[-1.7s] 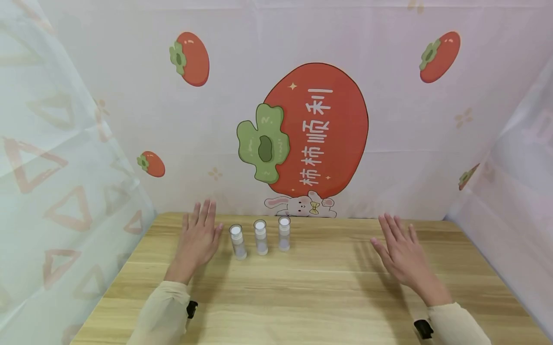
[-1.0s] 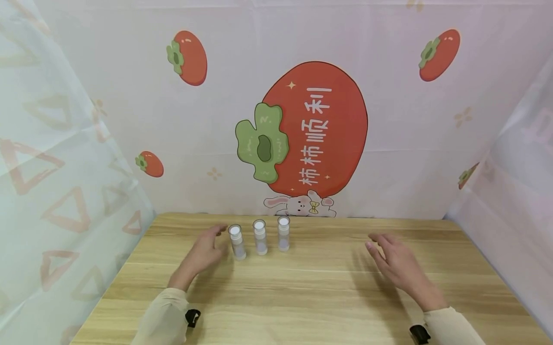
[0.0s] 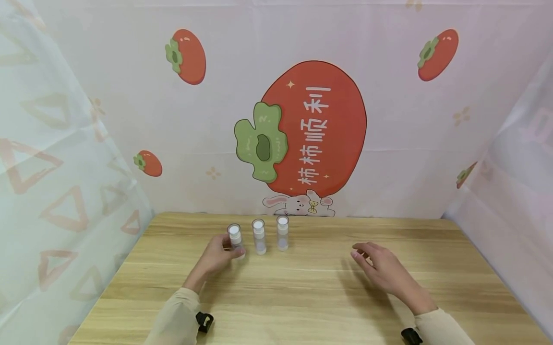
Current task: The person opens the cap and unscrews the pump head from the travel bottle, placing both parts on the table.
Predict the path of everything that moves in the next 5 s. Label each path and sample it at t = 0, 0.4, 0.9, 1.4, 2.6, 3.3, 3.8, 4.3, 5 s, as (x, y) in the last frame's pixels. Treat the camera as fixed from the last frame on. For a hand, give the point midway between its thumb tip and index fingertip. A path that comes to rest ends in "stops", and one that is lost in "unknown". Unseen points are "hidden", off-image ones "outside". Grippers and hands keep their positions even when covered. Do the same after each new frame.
clear travel bottle body: (238, 246) (235, 242) (238, 231) (254, 233) (289, 255) (293, 258) (294, 257) stops
clear plastic cap: (234, 230) (232, 224) (249, 216) (277, 225) (312, 256) (315, 257) (316, 255) (318, 256) (322, 254)
white pump head: (235, 235) (233, 229) (246, 221) (270, 227) (307, 256) (311, 257) (312, 255) stops
left hand: (237, 250) (235, 242) (242, 231) (259, 235) (290, 259) (297, 263) stops
right hand: (349, 251) (346, 251) (338, 254) (325, 258) (301, 260) (304, 260) (305, 260) stops

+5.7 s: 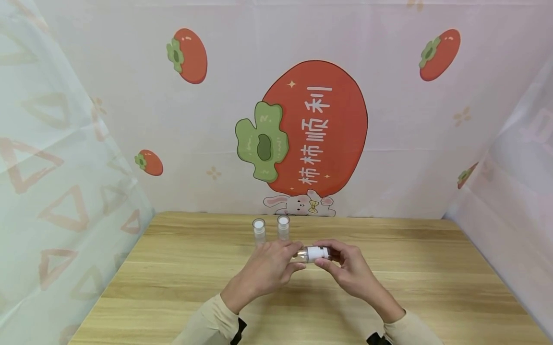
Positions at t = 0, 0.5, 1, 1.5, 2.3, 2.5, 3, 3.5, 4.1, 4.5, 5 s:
clear travel bottle body: (299, 256) (298, 256) (298, 254) (296, 253) (284, 243) (286, 242) (288, 241) (290, 243) stops
clear plastic cap: (322, 253) (322, 253) (324, 251) (330, 251) (375, 247) (388, 248) (406, 248) (421, 245) (428, 246) stops
white pump head: (317, 254) (317, 254) (317, 252) (315, 251) (303, 240) (305, 237) (308, 235) (310, 237) stops
left hand: (300, 261) (300, 264) (300, 263) (298, 259) (288, 248) (291, 246) (294, 244) (296, 246) stops
right hand: (310, 256) (310, 257) (310, 256) (315, 253) (357, 245) (368, 244) (390, 245) (408, 246) (418, 247) stops

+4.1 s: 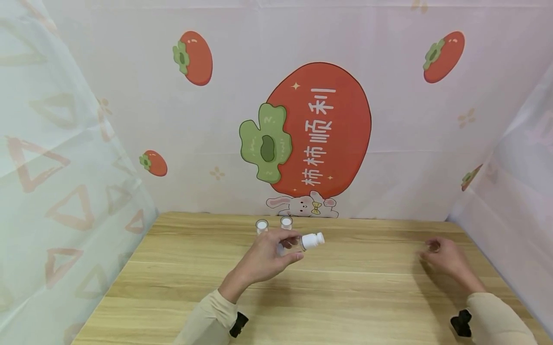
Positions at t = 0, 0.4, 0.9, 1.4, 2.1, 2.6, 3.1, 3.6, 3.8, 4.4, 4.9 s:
clear travel bottle body: (293, 244) (292, 245) (293, 246) (296, 248) (294, 240) (297, 247) (300, 254) (303, 256) stops
white pump head: (313, 240) (312, 240) (313, 242) (316, 245) (314, 238) (317, 246) (321, 253) (324, 254) (325, 254) stops
left hand: (299, 248) (299, 249) (299, 249) (302, 252) (299, 244) (302, 251) (305, 258) (307, 260) (307, 260) (309, 258) (312, 260)
right hand: (422, 249) (423, 251) (422, 247) (413, 237) (367, 242) (338, 256) (324, 257) (315, 258) stops

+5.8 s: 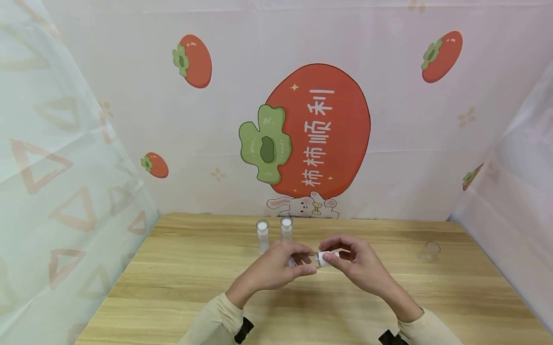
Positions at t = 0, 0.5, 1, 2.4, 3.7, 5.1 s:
white pump head: (327, 258) (327, 252) (327, 254) (330, 257) (366, 245) (389, 246)
left hand: (312, 265) (310, 260) (311, 263) (309, 266) (298, 260) (299, 262)
right hand: (318, 254) (318, 257) (319, 260) (320, 262) (359, 245) (382, 248)

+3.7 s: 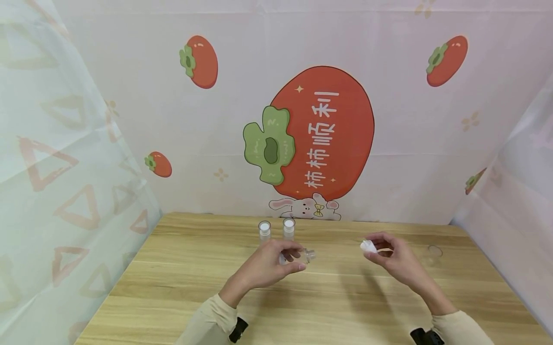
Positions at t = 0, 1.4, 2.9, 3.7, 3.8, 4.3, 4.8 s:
clear travel bottle body: (299, 257) (299, 258) (292, 254) (253, 233) (246, 231) (228, 229) (221, 236)
white pump head: (369, 247) (391, 248) (385, 250) stops
left hand: (301, 261) (302, 263) (294, 257) (258, 233) (253, 232) (232, 228) (219, 231)
right hand: (362, 247) (384, 250) (380, 252) (383, 245) (382, 244) (374, 244) (367, 248)

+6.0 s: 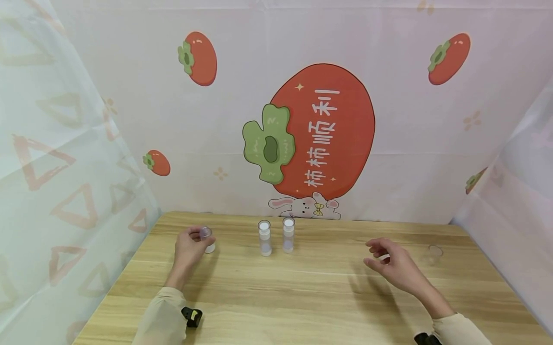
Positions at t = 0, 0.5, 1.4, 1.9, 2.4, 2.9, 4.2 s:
left hand: (203, 236) (200, 237) (210, 221) (238, 230) (256, 238) (264, 242) (265, 236)
right hand: (362, 253) (360, 254) (360, 259) (359, 261) (358, 257) (356, 257) (347, 264)

